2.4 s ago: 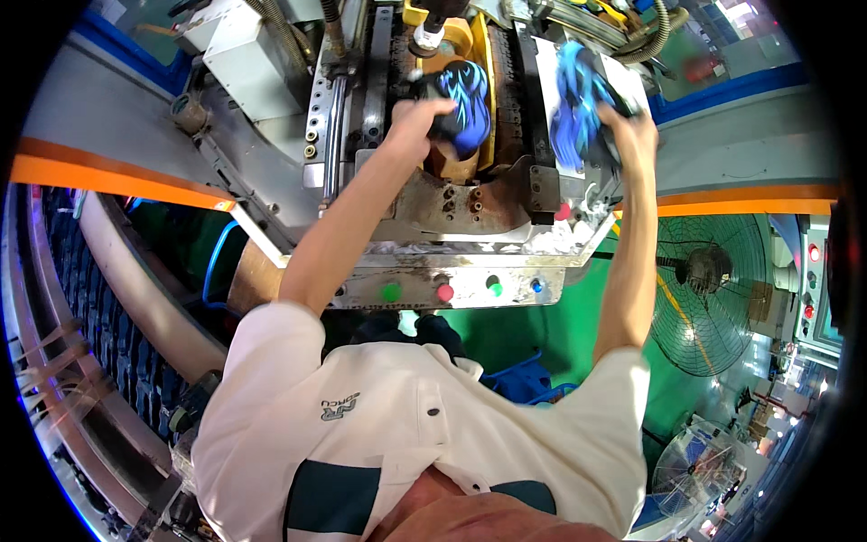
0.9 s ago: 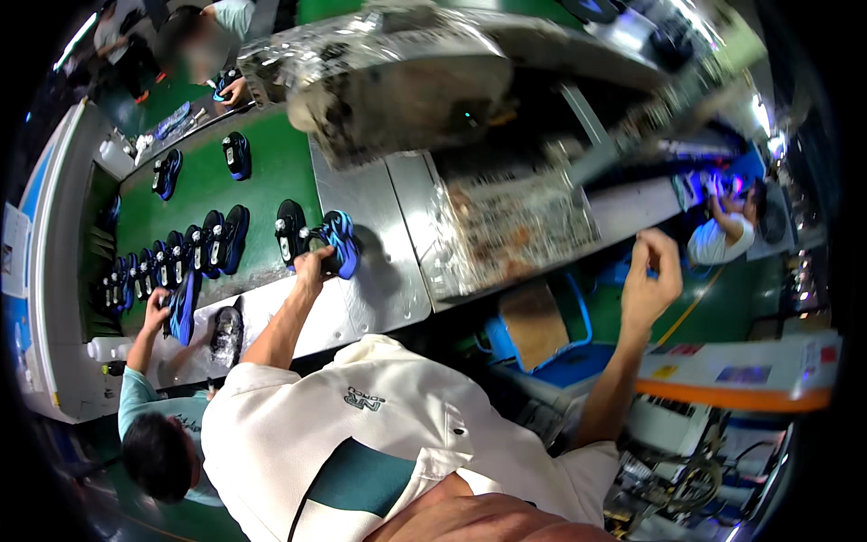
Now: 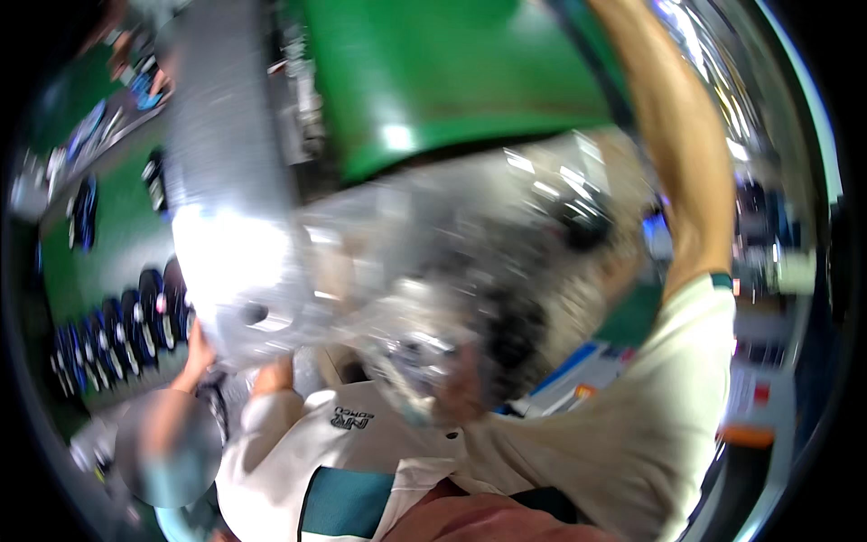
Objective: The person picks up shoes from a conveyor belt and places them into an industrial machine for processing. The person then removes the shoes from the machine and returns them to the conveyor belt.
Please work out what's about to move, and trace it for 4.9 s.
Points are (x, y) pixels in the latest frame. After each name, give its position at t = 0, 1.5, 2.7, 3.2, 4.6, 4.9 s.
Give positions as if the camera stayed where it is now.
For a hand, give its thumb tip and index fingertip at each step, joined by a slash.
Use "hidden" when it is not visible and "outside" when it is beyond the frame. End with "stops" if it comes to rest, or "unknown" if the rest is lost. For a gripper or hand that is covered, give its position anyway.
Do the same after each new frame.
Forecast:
black and blue sneaker: hidden (546, 539) (556, 472) (470, 465) (236, 353) (236, 353)
black and blue sneaker: hidden outside (560, 509) (554, 516) stops
left hand: (298, 250)/(287, 236) (531, 538)/(533, 527) (528, 471)/(523, 452) (441, 453)/(437, 445) (391, 365)/(391, 359) (465, 414)/(468, 408)
right hand: outside outside (555, 505)/(559, 511) (523, 461)/(527, 456) outside (727, 322)/(748, 286)

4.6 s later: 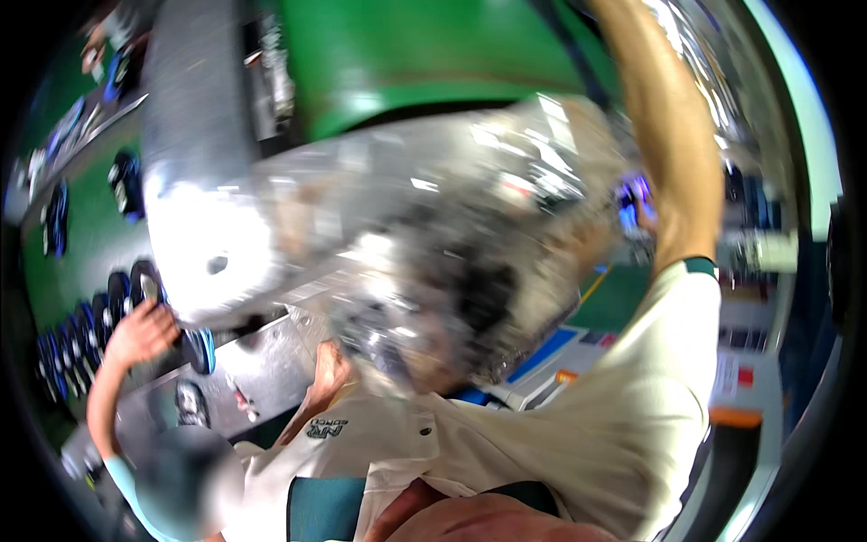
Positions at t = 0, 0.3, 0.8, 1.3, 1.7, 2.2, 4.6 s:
black and blue sneaker: (550, 491) (550, 491) (550, 491) (550, 491) (519, 500) (525, 482) (279, 318)
black and blue sneaker: hidden (695, 187) (554, 497) outside outside (524, 501) hidden
left hand: (357, 344)/(357, 338) (438, 391)/(441, 385) (552, 490)/(546, 491) (515, 537)/(518, 527) (508, 508)/(519, 496) (537, 485)/(533, 474) (275, 318)/(269, 312)
right hand: outside (724, 266)/(742, 226) (554, 512)/(578, 504) outside outside (532, 506)/(525, 514) (621, 451)/(625, 445)

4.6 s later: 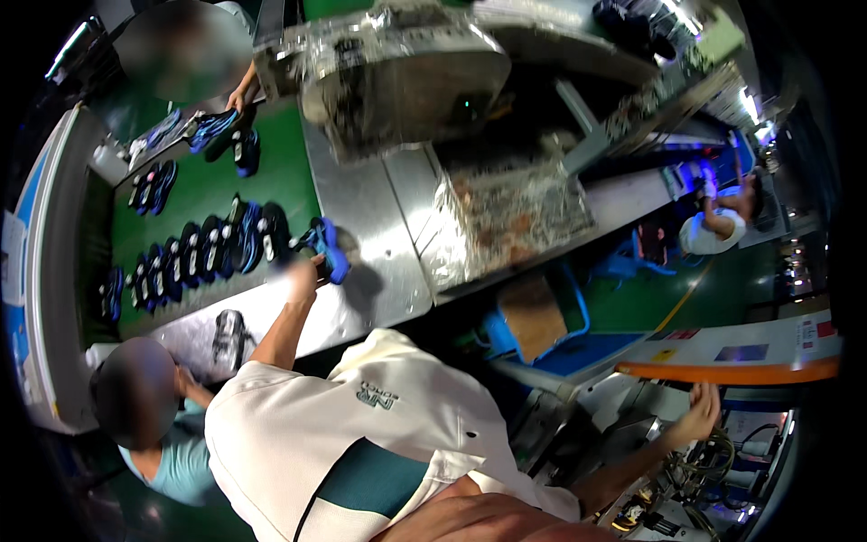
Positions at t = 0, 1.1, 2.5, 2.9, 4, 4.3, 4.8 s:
black and blue sneaker: (320, 251) (301, 236) stops
black and blue sneaker: hidden hidden (600, 511) (599, 471) (410, 347) (327, 238) (257, 169)
black and blue sneaker: hidden (636, 37) outside (593, 519) hidden hidden hidden
left hand: (319, 259)/(316, 258) (403, 270)/(416, 272) (589, 516)/(601, 500) (604, 454)/(606, 437) (400, 358)/(397, 352) (322, 249)/(319, 250) (262, 175)/(251, 172)
right hand: (709, 389)/(713, 384) (656, 65)/(661, 5) outside (604, 520)/(597, 533) (630, 375)/(635, 370) (590, 71)/(589, 57) outside

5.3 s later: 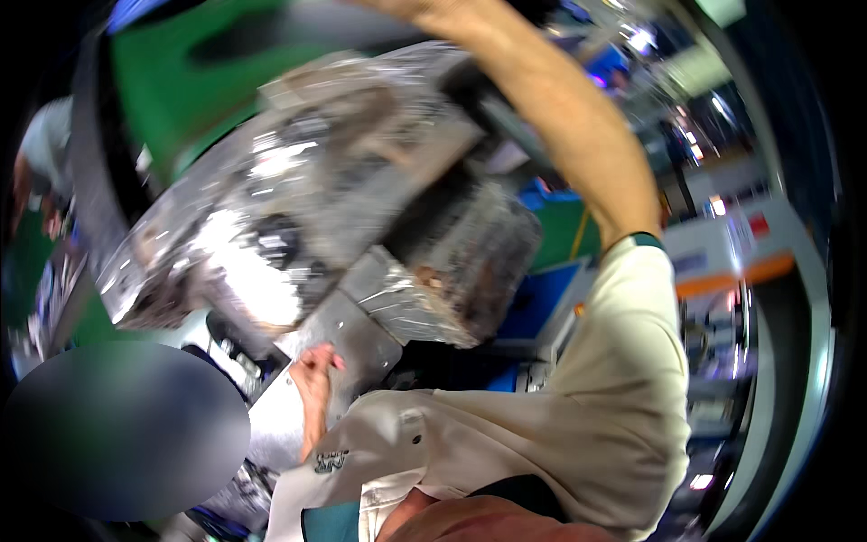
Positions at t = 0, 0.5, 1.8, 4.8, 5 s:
black and blue sneaker: hidden hidden (614, 428) (258, 341) (258, 341)
black and blue sneaker: (464, 92) (621, 392) (637, 475) hidden hidden
black and blue sneaker: hidden hidden hidden (657, 288) (642, 386)
left hand: (328, 346)/(327, 350) (612, 382)/(615, 386) (608, 425)/(605, 421) (508, 368)/(533, 348) (613, 369)/(615, 367)
right hand: outside (650, 361)/(669, 353) (616, 488)/(614, 495) (773, 211)/(759, 206) (672, 309)/(665, 307)

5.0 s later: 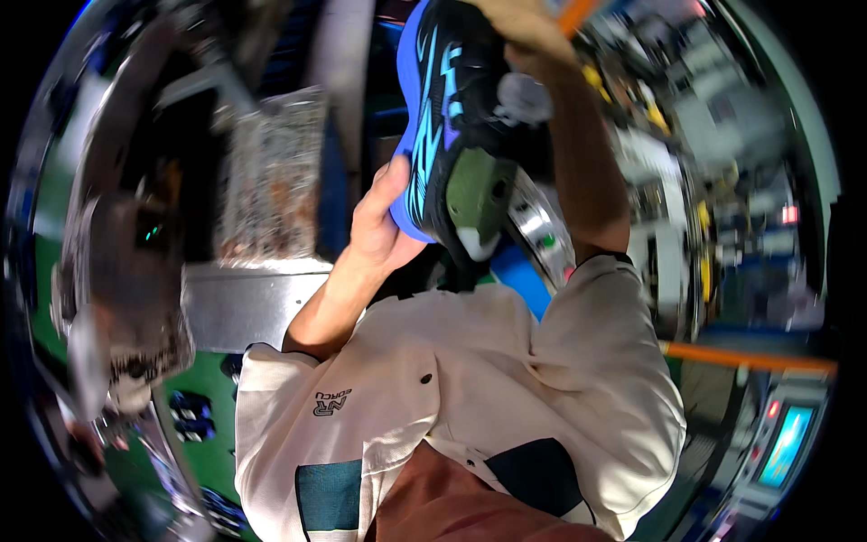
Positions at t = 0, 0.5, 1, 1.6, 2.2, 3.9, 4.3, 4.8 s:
black and blue sneaker: hidden (710, 231) (663, 189) (642, 173) (519, 230) (187, 393) stops
black and blue sneaker: (458, 129) (587, 223) (647, 356) (630, 199) (640, 203) stops
black and blue sneaker: hidden hidden hidden hidden hidden hidden (56, 181) (603, 158)
left hand: (386, 152)/(451, 130) (643, 240)/(631, 214) (656, 211)/(645, 187) (589, 183)/(578, 170) (486, 257)/(476, 255) (252, 358)/(261, 354) (310, 298)/(305, 308) (583, 173)/(584, 159)
right hand: outside (645, 244)/(648, 241) (689, 324)/(695, 334) (658, 184)/(663, 191) (546, 209)/(543, 204) unknown

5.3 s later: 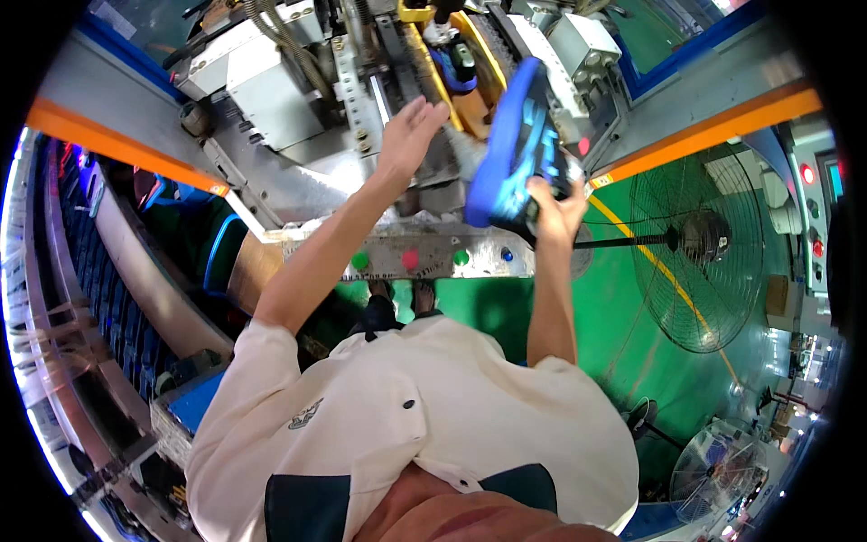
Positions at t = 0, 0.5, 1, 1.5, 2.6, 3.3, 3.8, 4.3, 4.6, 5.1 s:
black and blue sneaker: (455, 62) (433, 84) (251, 293) (326, 351) (325, 466) hidden hidden hidden hidden hidden
black and blue sneaker: (522, 149) (545, 84) (415, 73) (383, 77) (383, 77) (383, 77) (383, 77) (383, 77) (466, 69) (423, 85)
black and blue sneaker: hidden hidden hidden hidden outside (116, 523) (159, 428) (436, 181) (564, 175) (535, 76)
left hand: (441, 107)/(423, 102) (414, 70)/(404, 71) (227, 327)/(217, 311) (303, 401)/(300, 392) (318, 497)/(327, 494) (284, 469)/(284, 462) (181, 476)/(138, 387) (425, 199)/(420, 179) (474, 90)/(449, 85) (412, 83)/(413, 87)
right hand: (529, 178)/(558, 152) (550, 84)/(570, 81) (403, 58)/(432, 42) (328, 248)/(321, 247) (150, 539)/outside unknown

